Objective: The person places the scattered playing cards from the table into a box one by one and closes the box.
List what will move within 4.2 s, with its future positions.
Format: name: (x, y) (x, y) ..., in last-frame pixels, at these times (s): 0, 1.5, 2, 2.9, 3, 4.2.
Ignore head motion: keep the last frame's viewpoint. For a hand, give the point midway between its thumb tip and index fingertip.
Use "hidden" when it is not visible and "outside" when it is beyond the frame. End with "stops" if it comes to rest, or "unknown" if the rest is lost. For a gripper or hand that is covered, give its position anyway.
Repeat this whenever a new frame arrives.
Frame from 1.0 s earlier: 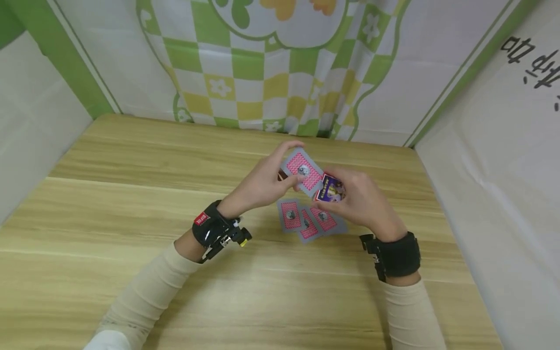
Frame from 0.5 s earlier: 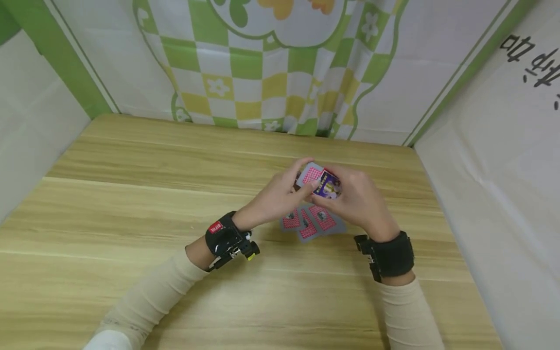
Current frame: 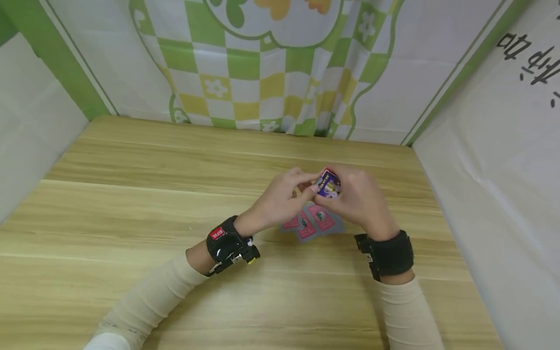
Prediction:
red-backed playing card: (291, 223) (294, 196) (295, 178) (302, 181) (301, 181) hidden
left hand: (311, 180) (290, 195) (290, 174) (298, 176) (298, 178) (309, 180)

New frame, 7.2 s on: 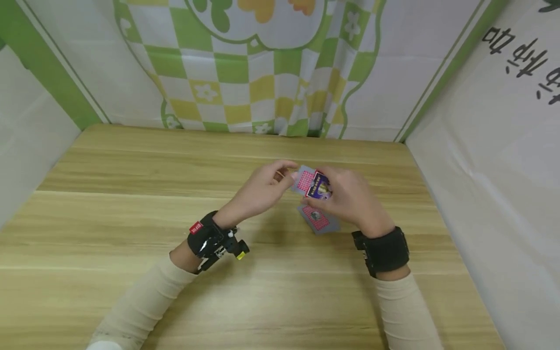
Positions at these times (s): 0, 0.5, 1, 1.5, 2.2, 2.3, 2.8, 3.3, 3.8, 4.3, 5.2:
purple playing card box: (322, 188) (328, 182) (330, 183) (337, 183) (344, 183) (344, 184) (340, 185) (338, 183) (341, 181) (347, 179) (339, 181)
red-backed playing card: (316, 216) (316, 216) (321, 220) (315, 216) (311, 171) (311, 171) (313, 170) (322, 171) hidden hidden hidden
left hand: (292, 173) (302, 184) (311, 218) (308, 205) (305, 169) (305, 168) (306, 167) (321, 168) (327, 183) (318, 192) (312, 214)
right hand: (299, 188) (308, 185) (311, 184) (316, 184) (323, 186) (323, 186) (317, 185) (316, 184) (323, 184) (328, 178) (320, 182)

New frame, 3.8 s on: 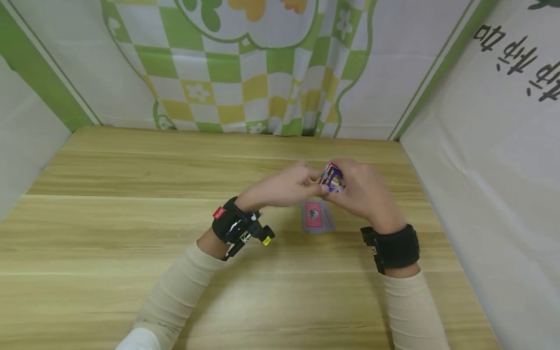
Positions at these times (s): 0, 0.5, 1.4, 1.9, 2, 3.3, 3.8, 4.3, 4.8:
red-backed playing card: (313, 215) (313, 215) (314, 216) (308, 194) (299, 175) (316, 170) hidden hidden hidden
left hand: (320, 183) (312, 191) (307, 214) (301, 193) (294, 174) (314, 172) (320, 174) (311, 197) (306, 220)

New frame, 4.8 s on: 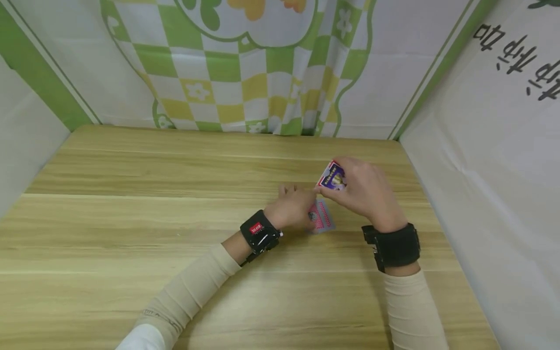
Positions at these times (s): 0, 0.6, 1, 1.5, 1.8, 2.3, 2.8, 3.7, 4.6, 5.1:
red-backed playing card: (315, 217) (313, 217) (307, 216) (288, 164) (292, 171) (296, 170) (308, 167) hidden hidden hidden
red-backed playing card: hidden hidden (315, 216) (315, 216) (315, 216) (315, 216) (315, 216) (315, 216) (315, 224) (283, 176)
left hand: (306, 220) (300, 223) (293, 218) (284, 169) (288, 174) (292, 172) (311, 174) (313, 183) (305, 222) (280, 179)
right hand: (316, 179) (312, 181) (315, 180) (313, 183) (307, 188) (306, 189) (309, 181) (322, 175) (314, 180) (309, 183)

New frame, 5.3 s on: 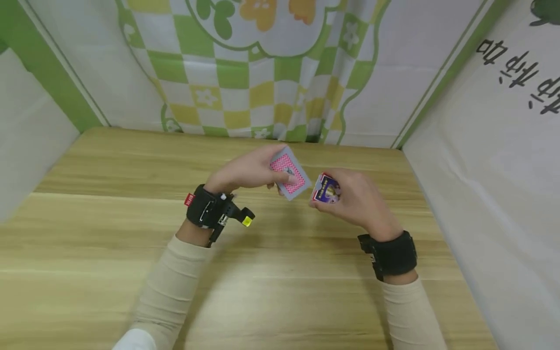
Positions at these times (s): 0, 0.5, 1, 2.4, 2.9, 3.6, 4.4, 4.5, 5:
purple playing card box: (328, 190) (327, 189) (332, 184) (349, 175) (309, 166) (296, 191) (271, 183) stops
red-backed playing card: (290, 173) (302, 173) (316, 169) hidden hidden hidden hidden hidden hidden
left hand: (286, 174) (298, 173) (313, 170) (323, 177) (285, 168) (282, 176) (281, 181) stops
right hand: (309, 190) (307, 190) (313, 184) (331, 159) (322, 151) (308, 160) (285, 169) (285, 170) (292, 168)

